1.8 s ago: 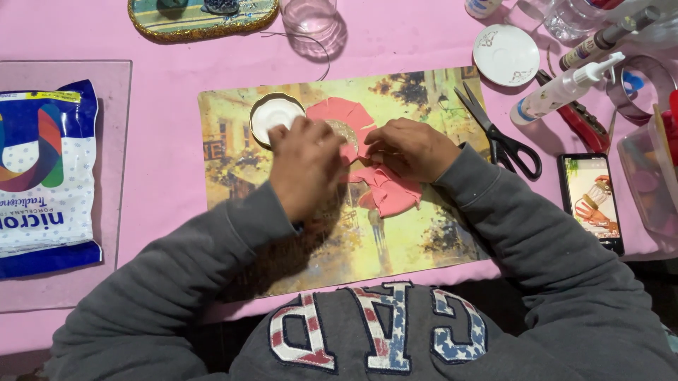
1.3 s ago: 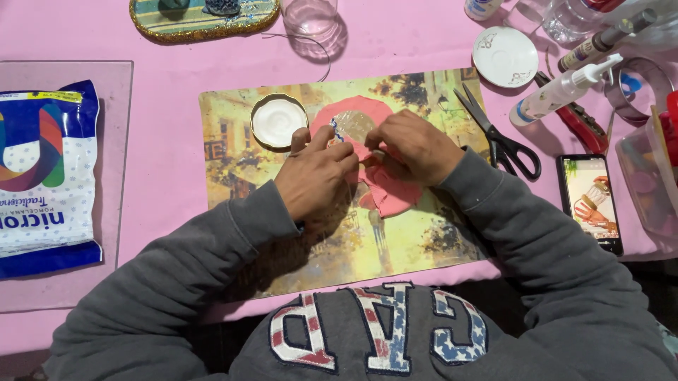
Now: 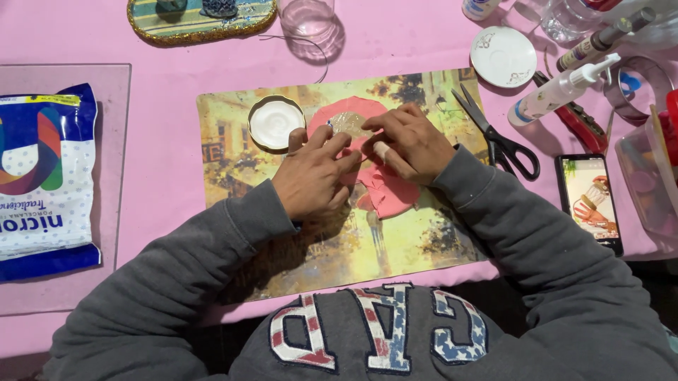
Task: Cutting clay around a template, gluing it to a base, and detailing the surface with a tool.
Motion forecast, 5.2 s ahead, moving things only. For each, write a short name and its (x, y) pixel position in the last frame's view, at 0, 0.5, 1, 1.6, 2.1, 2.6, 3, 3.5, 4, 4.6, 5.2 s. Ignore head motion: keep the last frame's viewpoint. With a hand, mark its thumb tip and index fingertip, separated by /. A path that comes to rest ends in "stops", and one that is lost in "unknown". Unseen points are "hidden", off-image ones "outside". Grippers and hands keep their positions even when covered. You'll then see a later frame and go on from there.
left hand: (342, 186)/(352, 162) (348, 196)/(364, 155) (339, 188)/(361, 154) (339, 189)/(361, 154) (348, 180)/(354, 159) (326, 163)/(330, 148) (331, 170)/(344, 141) (337, 169)/(345, 144) (330, 167)/(344, 142) stops
right hand: (376, 142)/(366, 126) (380, 143)/(372, 132) (380, 143)/(373, 137) (377, 144)/(370, 136) (389, 127)/(373, 121) (383, 178)/(377, 166) (385, 145)/(396, 150) (372, 160)/(377, 155) (369, 159)/(363, 142) (375, 171)/(370, 160) (361, 164)/(367, 162)

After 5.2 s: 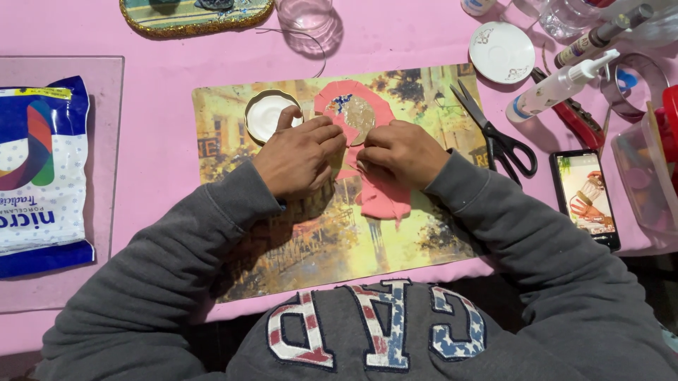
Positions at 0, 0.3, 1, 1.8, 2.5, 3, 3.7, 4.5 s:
right hand: (360, 160)/(367, 158) (360, 139)/(367, 135) (356, 128)/(363, 118) (373, 135)/(357, 127) (371, 135)/(357, 130) (375, 136)/(357, 128) (382, 130)/(364, 119) (364, 147)/(366, 141)

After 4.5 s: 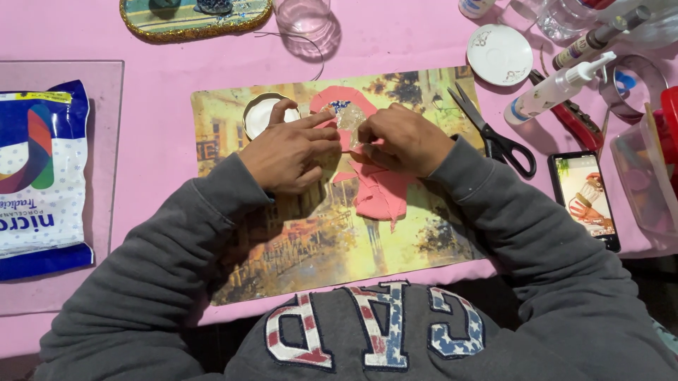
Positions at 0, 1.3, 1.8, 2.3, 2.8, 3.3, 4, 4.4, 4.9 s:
left hand: (316, 167)/(338, 147) (328, 169)/(339, 144) (333, 176)/(340, 143) (332, 175)/(342, 141) (331, 169)/(340, 144) (336, 153)/(347, 138) (335, 137)/(333, 134) (338, 156)/(338, 131) (335, 133)/(329, 116)
right hand: (361, 149)/(363, 143) (360, 127)/(343, 107) (360, 122)/(348, 101) (360, 128)/(348, 105) (366, 148)/(367, 134) (361, 142)/(356, 133) (343, 144)/(343, 125) (346, 138)/(345, 125) (349, 132)/(346, 123)

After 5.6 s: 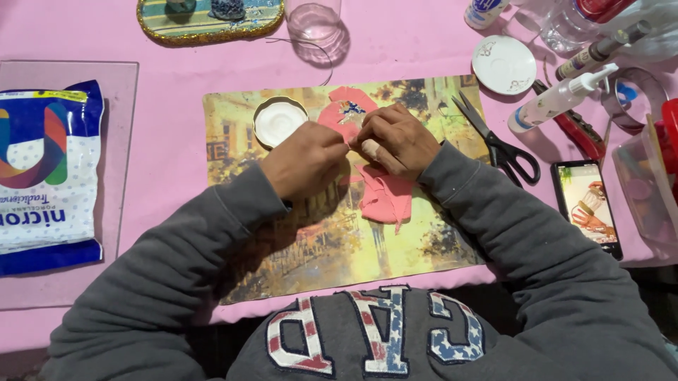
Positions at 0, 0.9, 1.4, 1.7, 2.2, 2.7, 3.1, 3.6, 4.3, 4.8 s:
left hand: (343, 157)/(341, 155) (347, 169)/(347, 155) (348, 174)/(346, 152) (344, 171)/(347, 149) (344, 172)/(347, 150) (344, 173)/(349, 148) (344, 172)/(349, 147) (339, 170)/(349, 150) (323, 167)/(345, 152) (331, 172)/(345, 149)
right hand: (364, 144)/(363, 138) (361, 132)/(361, 127) (359, 129)/(365, 132) (358, 128)/(360, 128) (361, 127)/(365, 124) (369, 119)/(368, 120) (365, 123)/(364, 123) (369, 159)/(374, 144) (348, 133)/(351, 128) (364, 158)/(359, 154)

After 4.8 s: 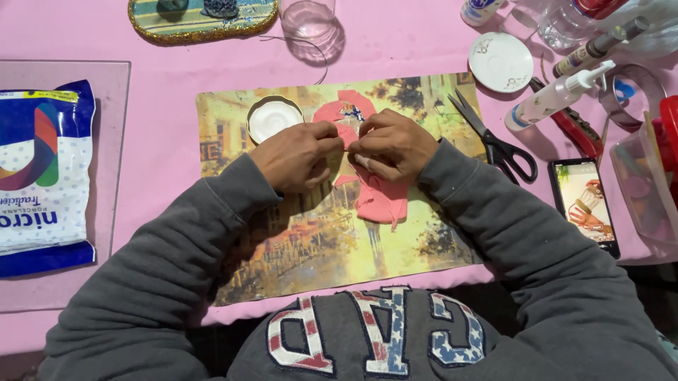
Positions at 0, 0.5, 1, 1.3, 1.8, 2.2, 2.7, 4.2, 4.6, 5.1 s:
left hand: (328, 171)/(342, 148) (326, 168)/(333, 145) (350, 176)/(349, 155) (352, 173)/(354, 147) (337, 173)/(348, 149) (323, 170)/(342, 151) (328, 169)/(345, 149) (333, 171)/(344, 149) (363, 191)/(357, 146) (362, 206)/(356, 144)
right hand: (361, 157)/(355, 153) (357, 148)/(347, 144) (359, 145)/(347, 140) (361, 138)/(348, 132) (379, 123)/(382, 120) (365, 157)/(370, 151) (355, 140)/(364, 132) (362, 146)/(344, 134) (360, 145)/(347, 137) (375, 141)/(376, 134)

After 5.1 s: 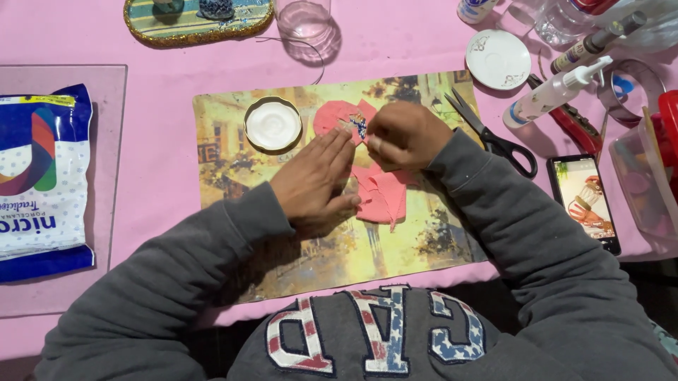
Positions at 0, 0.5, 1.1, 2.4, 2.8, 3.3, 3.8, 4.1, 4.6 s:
left hand: (359, 206)/(353, 144) (345, 182)/(349, 147) (350, 179)/(357, 140) (344, 171)/(349, 137) (344, 171)/(349, 137) (352, 178)/(355, 139) (328, 167)/(346, 146) (347, 172)/(349, 163) (354, 173)/(355, 153)
right hand: (371, 141)/(372, 134) (366, 140)/(365, 138) (358, 131)/(365, 133) (373, 134)/(352, 119) (379, 118)/(361, 101) (366, 132)/(372, 127) (368, 140)/(374, 129) (363, 142)/(370, 138) (359, 152)/(364, 150)

